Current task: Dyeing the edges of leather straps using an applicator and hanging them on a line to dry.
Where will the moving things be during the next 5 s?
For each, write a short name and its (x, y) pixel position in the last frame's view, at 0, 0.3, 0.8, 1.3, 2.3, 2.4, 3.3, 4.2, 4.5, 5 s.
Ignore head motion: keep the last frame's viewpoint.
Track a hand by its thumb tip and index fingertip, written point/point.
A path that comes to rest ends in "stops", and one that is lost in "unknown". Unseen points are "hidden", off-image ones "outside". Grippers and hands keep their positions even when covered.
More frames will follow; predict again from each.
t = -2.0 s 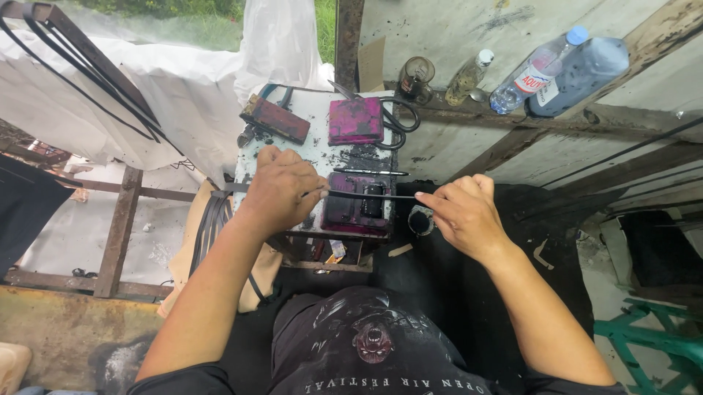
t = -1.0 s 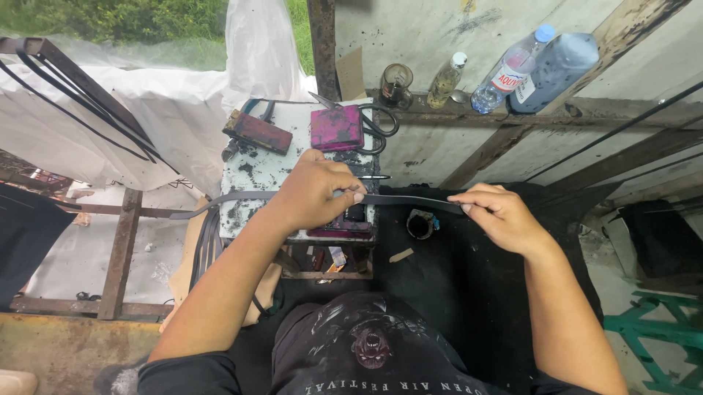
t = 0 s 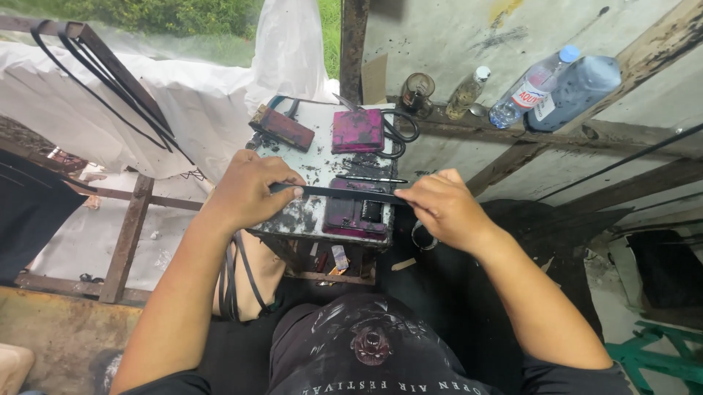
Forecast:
black leather strap: (354, 194) (333, 194) (349, 198) (396, 203) (430, 209) (428, 207) (349, 196) (400, 205) (415, 207) (432, 202)
left hand: (298, 194)/(301, 186) (281, 191)/(282, 186) (304, 195)/(303, 192) (345, 196)/(343, 194) (392, 198)/(392, 196) (396, 198)/(396, 195) (297, 193)/(298, 187) (350, 195)/(350, 196) (367, 199)/(367, 198) (381, 188)/(383, 184)
right hand: (414, 199)/(400, 197) (389, 201)/(376, 197) (407, 206)/(393, 201) (446, 212)/(434, 207) (472, 208)/(457, 209) (461, 207)/(447, 205) (404, 202)/(389, 199) (453, 212)/(440, 210) (468, 214)/(455, 213) (476, 207)/(463, 203)

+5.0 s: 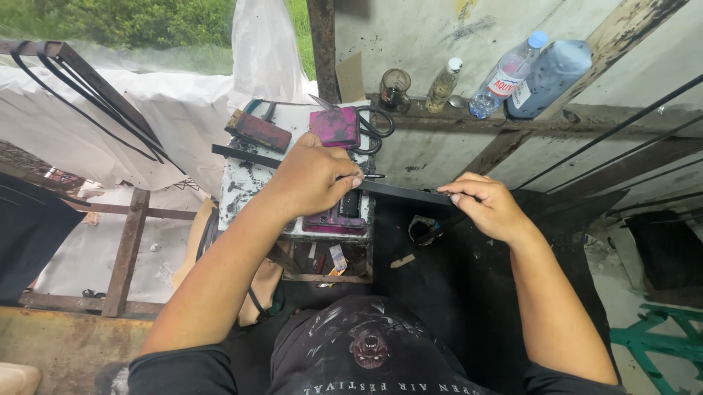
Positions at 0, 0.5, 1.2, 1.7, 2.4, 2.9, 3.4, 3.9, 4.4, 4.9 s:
black leather strap: (409, 194) (388, 187) (322, 194) (347, 197) (393, 200) (414, 198) (394, 194) (338, 188) (328, 192) (362, 194)
left hand: (356, 183)/(358, 179) (355, 180)/(358, 175) (276, 193)/(275, 187) (301, 193)/(299, 192) (345, 196)/(346, 195) (362, 190)/(365, 188) (355, 189)/(362, 186) (269, 188)/(274, 181) (270, 189)/(268, 184) (299, 189)/(295, 189)
right hand: (453, 196)/(441, 193) (416, 187)/(402, 184) (377, 199)/(362, 194) (400, 202)/(387, 198) (447, 207)/(432, 204) (467, 200)/(453, 198) (430, 191)/(416, 190) (403, 190)/(391, 187) (391, 196)/(375, 192) (417, 196)/(403, 194)

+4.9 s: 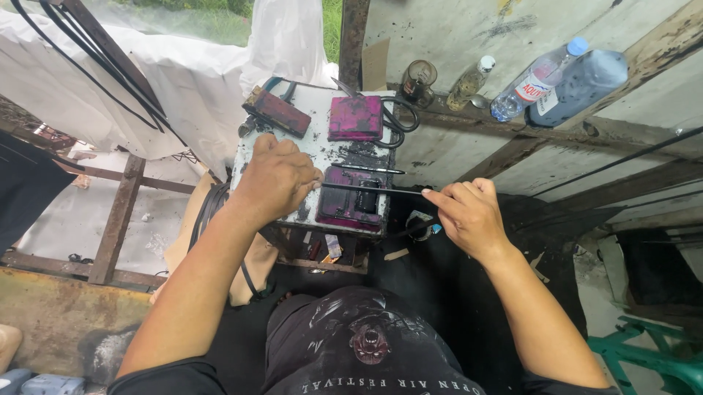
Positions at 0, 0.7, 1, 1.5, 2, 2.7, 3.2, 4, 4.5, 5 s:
black leather strap: (384, 191) (422, 198) (426, 198) (447, 203) (447, 205) (481, 196) (476, 169) (452, 173) (485, 187) (521, 218)
left hand: (319, 180)/(314, 179) (350, 189)/(353, 184) (355, 189)/(358, 187) (378, 195)/(378, 190) (369, 192)/(370, 189) (390, 188)/(384, 197) (373, 179)/(379, 181) (363, 182)/(367, 190) (380, 201)/(384, 206) (426, 188)/(434, 190)
right hand: (439, 199)/(426, 195) (482, 210)/(468, 207) (488, 211)/(476, 207) (510, 217)/(501, 212) (514, 219)/(504, 215) (555, 221)/(545, 212) (548, 205)/(535, 201) (511, 193)/(500, 191) (547, 219)/(534, 211) (572, 235)/(556, 234)

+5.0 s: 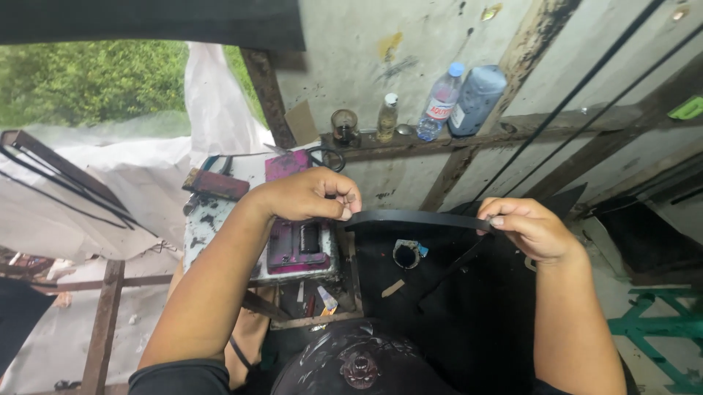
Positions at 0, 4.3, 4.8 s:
black leather strap: (439, 219) outside outside
left hand: (345, 216)/(355, 215) (568, 292)/(557, 299) outside
right hand: (493, 223)/(480, 225) outside outside

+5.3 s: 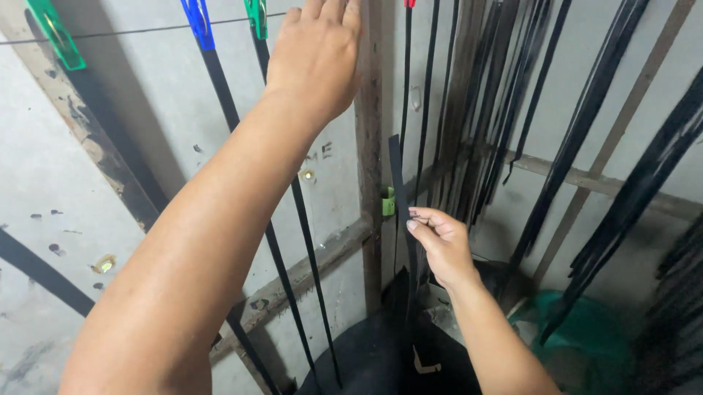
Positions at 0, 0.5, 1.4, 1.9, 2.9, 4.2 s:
black leather strap: (413, 269) (406, 235) (372, 192) (366, 176) (371, 160) (387, 156)
red plastic clothespin: (347, 25) (355, 20) outside outside outside outside
left hand: (356, 68)/outside (342, 40)/outside (366, 10)/outside outside outside/(346, 6) outside
right hand: (410, 224)/(408, 209) (398, 196)/(393, 185) (360, 147)/(354, 138) (357, 124)/(350, 115) (354, 109)/(350, 100) (381, 208)/(381, 184)

